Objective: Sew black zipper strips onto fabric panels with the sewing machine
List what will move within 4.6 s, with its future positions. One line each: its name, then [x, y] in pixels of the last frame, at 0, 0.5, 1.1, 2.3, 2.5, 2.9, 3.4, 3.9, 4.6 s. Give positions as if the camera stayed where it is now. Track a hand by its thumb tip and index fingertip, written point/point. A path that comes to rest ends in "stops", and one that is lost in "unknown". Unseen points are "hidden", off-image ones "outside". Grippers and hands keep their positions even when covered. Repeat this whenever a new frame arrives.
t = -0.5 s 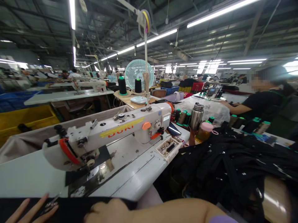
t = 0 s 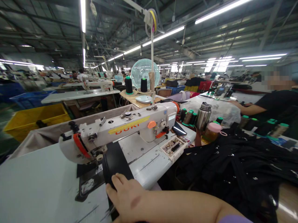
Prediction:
black fabric panel with zipper: [116, 168] [106, 181] [103, 180] [114, 200] [114, 198] stops
metal thread snips: hidden [112, 208] [115, 200] [108, 185] [111, 182] [112, 182] [113, 181] stops
right hand: outside/[107, 182] [111, 206]/[105, 194] [114, 199]/[108, 186] [106, 185]/[99, 179] [108, 181]/[102, 178] [109, 179]/[102, 176] [109, 179]/[102, 176] [107, 177]/[103, 174] [108, 176]/[104, 173]

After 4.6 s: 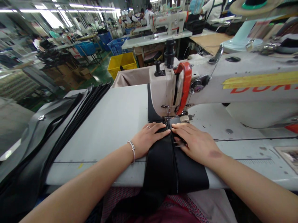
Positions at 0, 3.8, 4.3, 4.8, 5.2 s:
black fabric panel with zipper: [190, 170] [194, 198] [191, 181] [189, 167] [187, 157]
black fabric panel: [159, 170] hidden [163, 196] [164, 180] [162, 165]
metal thread snips: [180, 144] outside outside outside outside
right hand: [178, 138]/[173, 131] outside unknown

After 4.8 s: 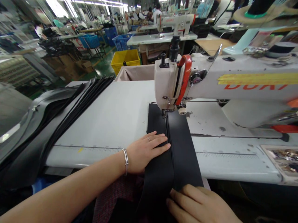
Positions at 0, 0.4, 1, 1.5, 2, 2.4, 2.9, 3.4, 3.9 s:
black fabric panel with zipper: [183, 155] [182, 147] [180, 139] [181, 139] [183, 163] [184, 163] [184, 161] [183, 155] [179, 144]
black fabric panel: [159, 167] [158, 154] [157, 147] [157, 148] [156, 152] [156, 153] [157, 151] [158, 142] [157, 118]
metal thread snips: [182, 221] [181, 202] [179, 184] [179, 178] [178, 140] [178, 140] [177, 140] stops
left hand: [154, 164]/[170, 146] [154, 149]/[169, 136] [152, 148]/[168, 131] [154, 145]/[169, 129] [152, 147]/[168, 135] [153, 149]/[172, 139] [153, 149]/[169, 135] [152, 150]/[168, 135] [154, 153]/[169, 135]

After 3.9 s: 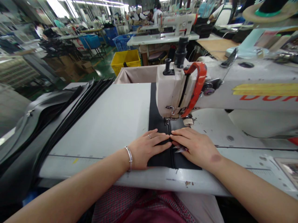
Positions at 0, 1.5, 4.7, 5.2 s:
black fabric panel with zipper: [183, 156] [172, 125] [176, 111] [176, 111]
black fabric panel: [158, 125] [155, 115] stops
metal thread snips: [180, 149] [176, 141] hidden hidden
left hand: [155, 164]/[172, 145] [165, 139]/[169, 131] unknown
right hand: [177, 144]/[170, 137] [177, 138]/[170, 130] outside unknown

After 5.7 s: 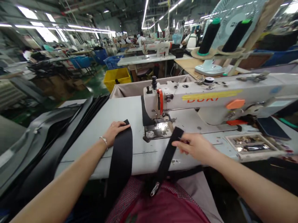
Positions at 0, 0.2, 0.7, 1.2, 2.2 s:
black fabric panel: [121, 161] [124, 164] [151, 159] [151, 157] [151, 156]
black zipper strip: [193, 159] [160, 156] [165, 158] [164, 156] [164, 155]
left hand: [124, 134]/[131, 126] [128, 136]/[135, 129] [151, 143]/[160, 136] [151, 141]/[159, 135] [152, 139]/[160, 132]

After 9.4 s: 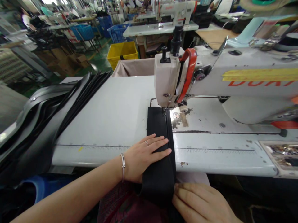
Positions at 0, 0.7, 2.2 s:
black fabric panel: [158, 164] [158, 155] [159, 157]
metal thread snips: [185, 209] [186, 207] [180, 181]
left hand: [150, 179]/[173, 152] [150, 165]/[171, 142] [156, 173]/[155, 164]
right hand: [185, 203]/[170, 198] [189, 189]/[172, 178] [179, 169]/[167, 162]

